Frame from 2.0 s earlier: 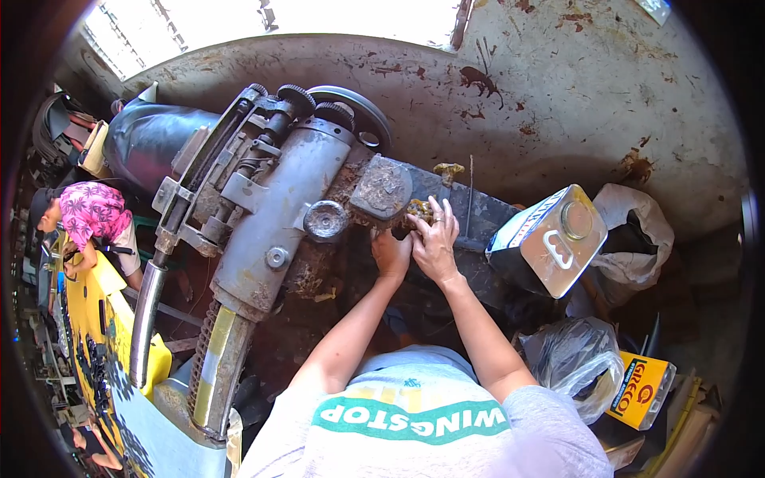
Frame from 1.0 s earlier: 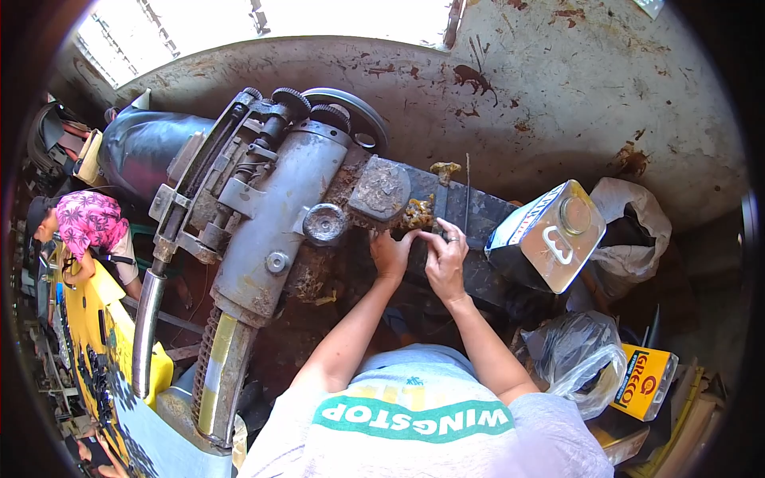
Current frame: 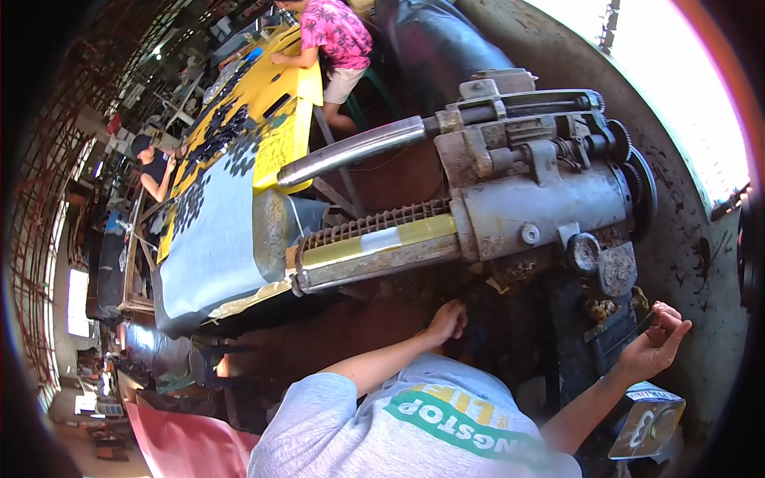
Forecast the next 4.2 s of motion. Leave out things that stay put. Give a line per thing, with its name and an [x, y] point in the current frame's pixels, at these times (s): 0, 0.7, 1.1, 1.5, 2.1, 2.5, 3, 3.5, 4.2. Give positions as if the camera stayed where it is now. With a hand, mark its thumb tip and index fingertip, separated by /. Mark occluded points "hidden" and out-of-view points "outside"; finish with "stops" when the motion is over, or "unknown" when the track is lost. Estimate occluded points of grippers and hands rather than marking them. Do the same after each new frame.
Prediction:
white rag tied with string: hidden [298, 267] [298, 267] [293, 262] [290, 260] [287, 261] [282, 264] stops
left hand: [463, 304]/[464, 314] [331, 311]/[329, 311] [276, 290]/[290, 298] [284, 269]/[279, 260] [259, 264]/[282, 252] [293, 271]/[291, 258] [281, 258]/[272, 238] [347, 253]/[348, 227] [253, 252]/[254, 245]
right hand: [687, 330]/[665, 317] [469, 265]/[466, 234] [450, 264]/[448, 243] [466, 275]/[466, 256] [515, 273]/[513, 253] [505, 273]/[502, 252] [518, 281]/[520, 258] [507, 290]/[508, 267] [473, 274]/[469, 255]

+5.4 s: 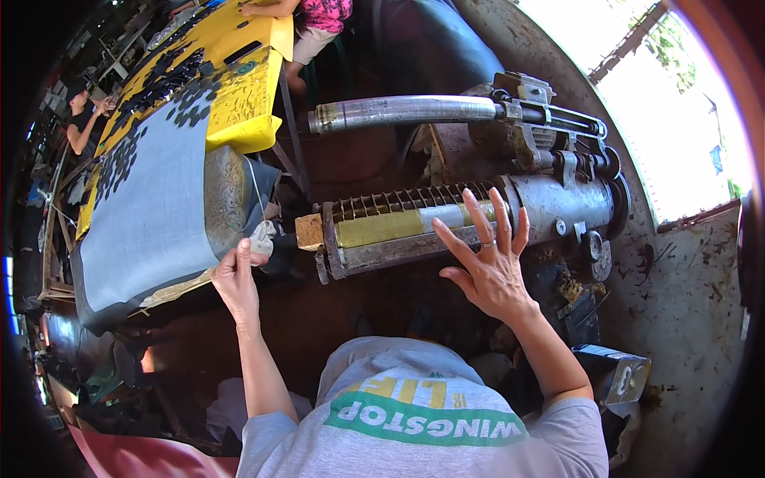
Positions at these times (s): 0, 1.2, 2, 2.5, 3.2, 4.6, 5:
black machine handwheel: [620, 206] [620, 206] [620, 206] [620, 206] [620, 206] [604, 189] [602, 194]
left hand: [240, 242]/[255, 262] [261, 250]/[252, 233] [265, 245]/[258, 230] [262, 247]/[255, 231] [457, 271]/[469, 224] [483, 278]/[447, 231] [474, 276]/[444, 232]
right hand: [442, 270]/[439, 225] [449, 241]/[454, 234] [449, 269]/[450, 233] [449, 268]/[456, 228] [464, 271]/[468, 243] [598, 155]/[594, 163] [607, 167]/[598, 167]

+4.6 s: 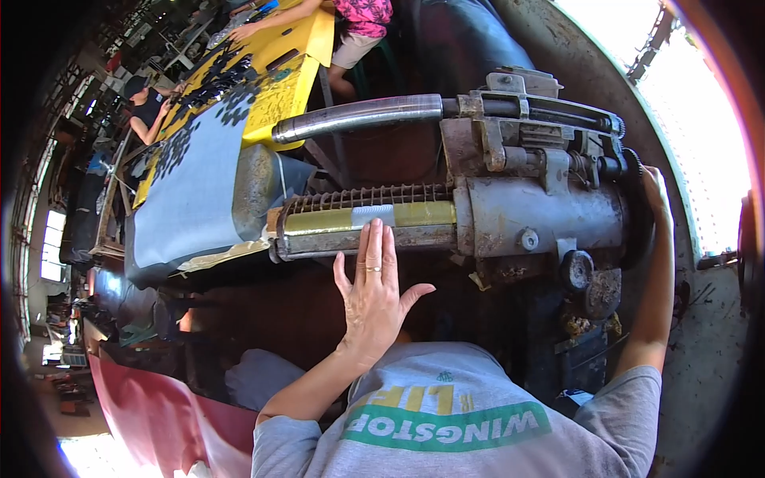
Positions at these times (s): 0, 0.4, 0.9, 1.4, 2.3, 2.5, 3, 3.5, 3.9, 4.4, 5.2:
right hand: [630, 165]/[626, 175] [639, 180]/[630, 180] [644, 269]/[639, 261] [652, 178]/[644, 184] [664, 268]/[654, 266] [664, 189]/[655, 189] [648, 198]/[642, 192] [643, 278]/[633, 275] [651, 176]/[644, 174] [656, 226]/[652, 219] [650, 195]/[648, 180]

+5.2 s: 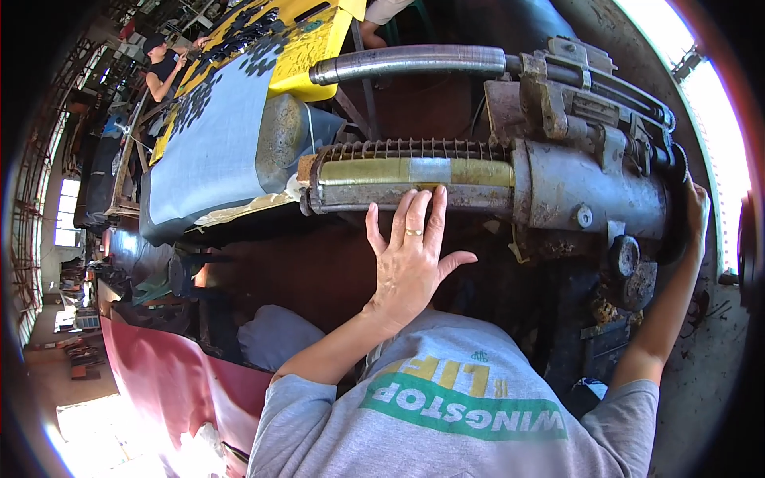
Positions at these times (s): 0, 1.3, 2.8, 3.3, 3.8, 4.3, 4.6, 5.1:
left hand: [473, 256]/[443, 191] [470, 253]/[442, 188] [451, 240]/[446, 198] [338, 191]/[323, 164] [252, 211]/[266, 220] [307, 227]/[315, 230] [311, 265]/[320, 276] [327, 278]/[329, 284]
right hand: [686, 195]/[685, 179] [694, 218]/[691, 208] [696, 247]/[685, 244] [688, 207]/[692, 187] [692, 256]/[678, 250] [695, 204]/[696, 187] [682, 264]/[676, 257] [696, 199]/[696, 190]

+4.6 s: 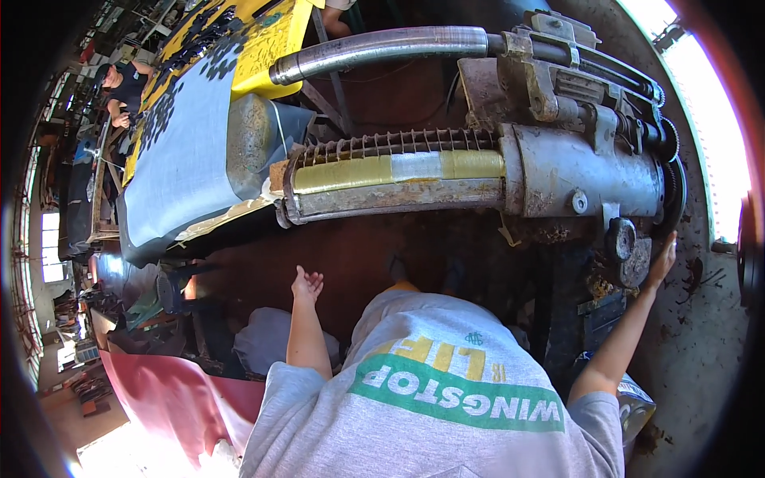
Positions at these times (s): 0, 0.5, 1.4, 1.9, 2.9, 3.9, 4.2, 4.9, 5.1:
left hand: [298, 264]/[308, 274] [316, 275]/[318, 280] [303, 253]/[313, 259] [311, 251]/[303, 254] [304, 266]/[303, 268] [296, 264]/[308, 273] [308, 252]/[315, 256] [305, 254]/[296, 256] [308, 264]/[303, 266]
right hand: [674, 238]/[668, 230] [687, 175]/[686, 165] [689, 192]/[687, 180] [681, 203]/[683, 189] [681, 181]/[679, 165] [681, 153]/[680, 183] [671, 222]/[682, 211] [673, 167]/[669, 165] [681, 186]/[680, 171]

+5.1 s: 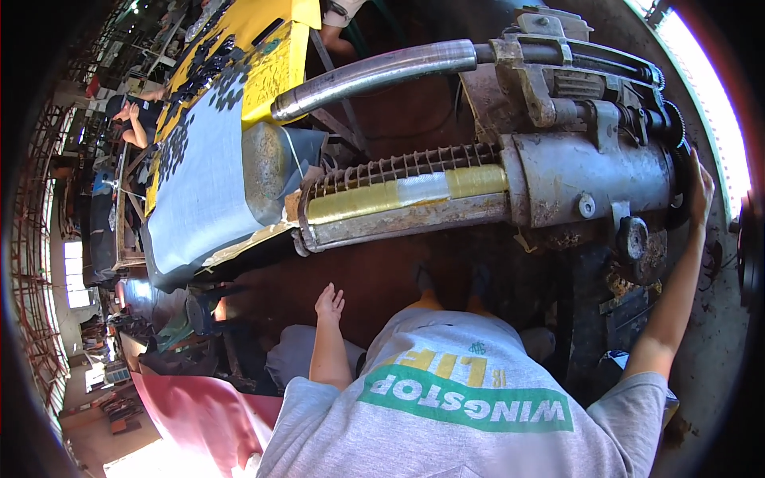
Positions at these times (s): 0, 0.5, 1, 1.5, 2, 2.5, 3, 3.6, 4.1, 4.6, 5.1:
left hand: [333, 283]/[329, 285] [343, 264]/[345, 263] [329, 291]/[338, 300] [346, 258]/[349, 258] [325, 274]/[335, 284] [338, 265]/[339, 267] [326, 280]/[330, 284] [330, 264]/[337, 268] [340, 232]/[246, 170] [444, 211]/[373, 89] unknown
right hand: [693, 166]/[690, 150] [687, 236]/[680, 227] [686, 156]/[679, 149] [682, 235]/[681, 223] [683, 136]/[684, 154] [674, 228]/[682, 217] [683, 132]/[685, 150] [678, 222]/[688, 212] [690, 144]/[685, 159] [690, 202]/[692, 188] [700, 173]/[693, 163]

